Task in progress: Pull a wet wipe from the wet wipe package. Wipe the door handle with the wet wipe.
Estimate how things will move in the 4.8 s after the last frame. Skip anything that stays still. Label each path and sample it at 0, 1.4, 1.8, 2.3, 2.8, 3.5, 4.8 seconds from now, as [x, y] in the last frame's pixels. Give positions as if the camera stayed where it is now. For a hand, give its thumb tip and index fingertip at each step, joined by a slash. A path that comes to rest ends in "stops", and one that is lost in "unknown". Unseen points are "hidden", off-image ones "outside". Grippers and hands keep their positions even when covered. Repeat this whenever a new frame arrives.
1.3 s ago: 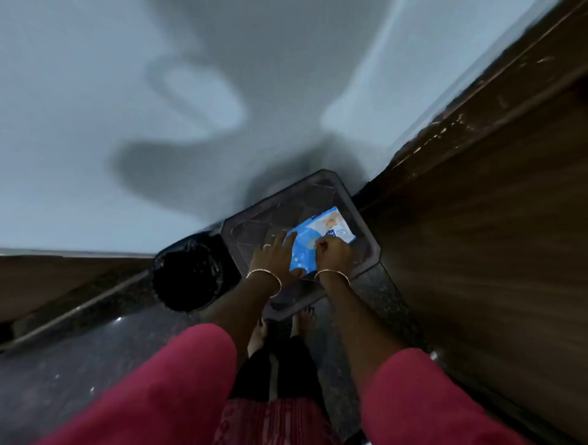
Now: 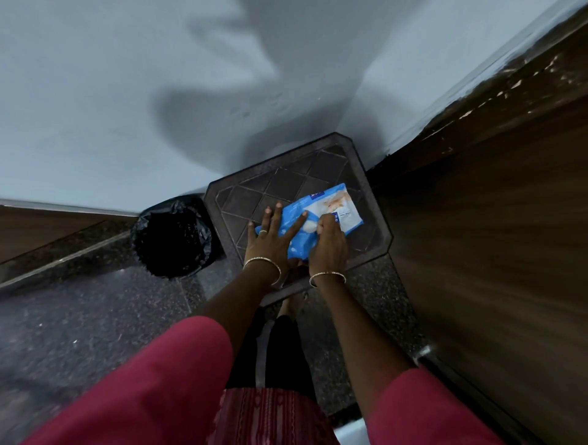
white wet wipe: [311, 226] [418, 299] outside hidden outside outside outside
left hand: [306, 260]/[302, 211] [408, 266]/[414, 271] [572, 412]/[562, 399] outside outside outside outside
right hand: [317, 232]/[318, 223] [429, 296]/[436, 279] unknown

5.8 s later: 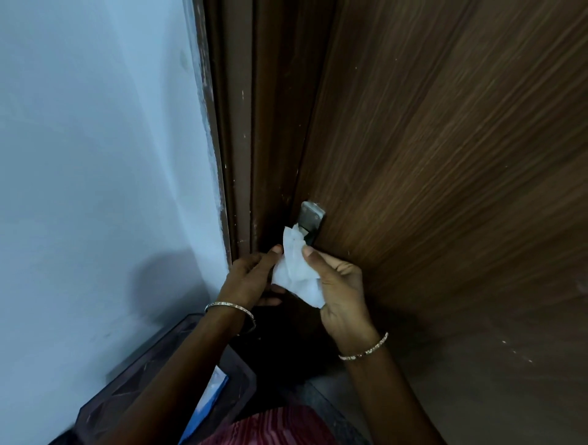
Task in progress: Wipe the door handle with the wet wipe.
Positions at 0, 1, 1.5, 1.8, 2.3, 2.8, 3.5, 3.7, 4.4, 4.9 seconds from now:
white wet wipe: [298, 270] [301, 285] [272, 244] [286, 215] [288, 219] [287, 224] [279, 226] [282, 241] [291, 249] [294, 251]
left hand: [282, 245]/[286, 263] [282, 274]/[284, 277] [275, 236]/[279, 238] [294, 211]/[297, 203] [290, 224]/[296, 221] [282, 214]/[300, 215] [287, 230]/[294, 218] [275, 231]/[292, 227] [286, 243]/[293, 237] [291, 232]/[291, 228]
right hand: [304, 251]/[299, 249] [328, 267]/[331, 256] [318, 271]/[317, 253] stops

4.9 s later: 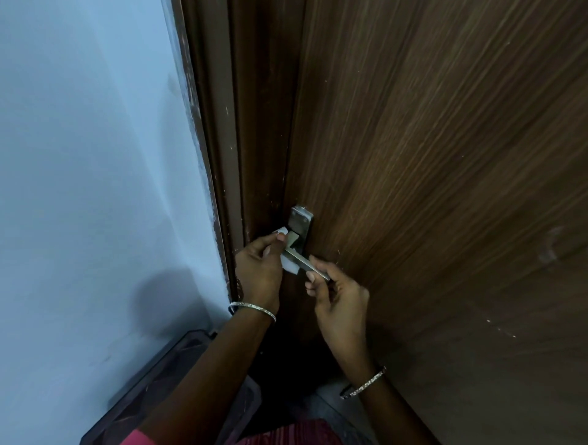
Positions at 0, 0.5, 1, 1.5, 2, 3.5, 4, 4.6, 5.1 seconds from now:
white wet wipe: [287, 254] [287, 244] [287, 254] [289, 253] [276, 238] [292, 240] [279, 253] [293, 264] [297, 266]
left hand: [282, 236]/[283, 233] [285, 228]/[286, 229] [293, 240]/[292, 240] [299, 237]/[297, 243] [287, 239]/[286, 240] [281, 227]/[293, 243] [275, 236]/[281, 252] [285, 241]/[299, 253] [295, 266]/[309, 269]
right hand: [314, 274]/[311, 257] [314, 274]/[313, 257] [315, 273]/[313, 257] [318, 273]/[314, 257] [315, 274]/[312, 259] [315, 273]/[311, 259] [315, 273]/[313, 258] [314, 272]/[312, 259] [318, 261]/[289, 264]

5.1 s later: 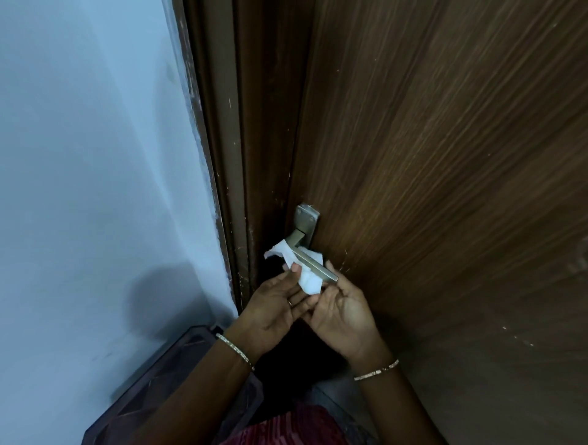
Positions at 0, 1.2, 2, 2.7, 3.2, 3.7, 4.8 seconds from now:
white wet wipe: [301, 266] [318, 247] [344, 225] [276, 216] [298, 230] [319, 235] [296, 231]
left hand: [300, 266]/[314, 269] [264, 262]/[287, 230] [258, 267]/[287, 231] [261, 269]/[285, 245] [261, 272]/[286, 242] [260, 269]/[285, 234] [274, 261]/[282, 230]
right hand: [324, 262]/[293, 264] [301, 243]/[306, 280] [333, 229]/[338, 246] [291, 250]/[290, 217] [293, 250]/[310, 215] [326, 250]/[322, 244] [306, 232]/[303, 217]

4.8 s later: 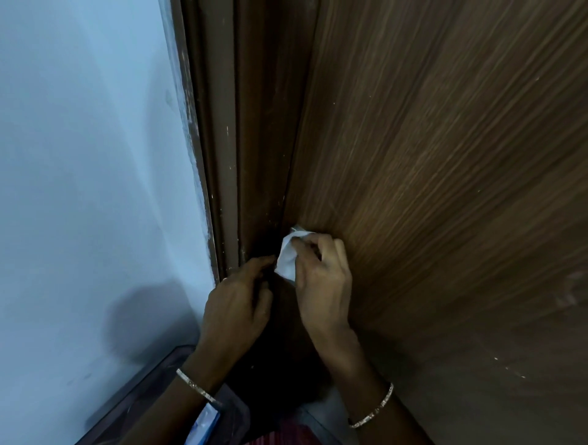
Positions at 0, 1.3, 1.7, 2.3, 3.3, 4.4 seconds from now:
white wet wipe: [289, 253] [280, 246] [286, 237] [282, 245] [281, 253] [272, 265]
left hand: [267, 284]/[275, 252] [267, 269]/[278, 253] [273, 256]/[284, 234] [266, 267]/[279, 247] [288, 272]/[286, 266] [290, 284]/[290, 279]
right hand: [299, 255]/[296, 240] [327, 309]/[323, 291] stops

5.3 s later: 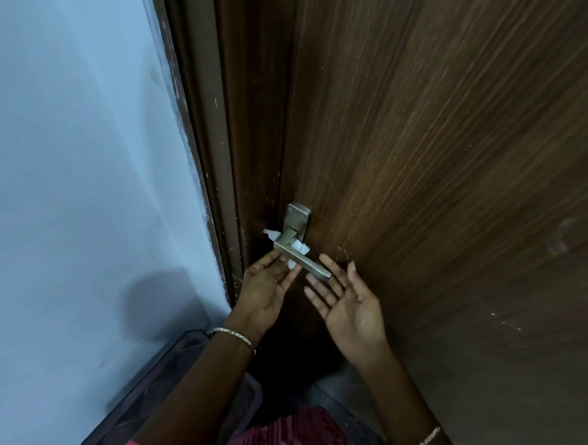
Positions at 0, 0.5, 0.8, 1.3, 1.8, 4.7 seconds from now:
white wet wipe: [293, 246] [314, 253] [311, 231] [297, 237] [296, 232] hidden
left hand: [289, 259]/[292, 247] [285, 257]/[284, 255] [276, 260]/[287, 243] [261, 266]/[291, 242] [262, 263]/[290, 241] [261, 261]/[292, 239]
right hand: [346, 267]/[322, 259] [333, 261]/[325, 247] [332, 241]/[332, 226] [312, 240]/[312, 229] [302, 231]/[308, 230] unknown

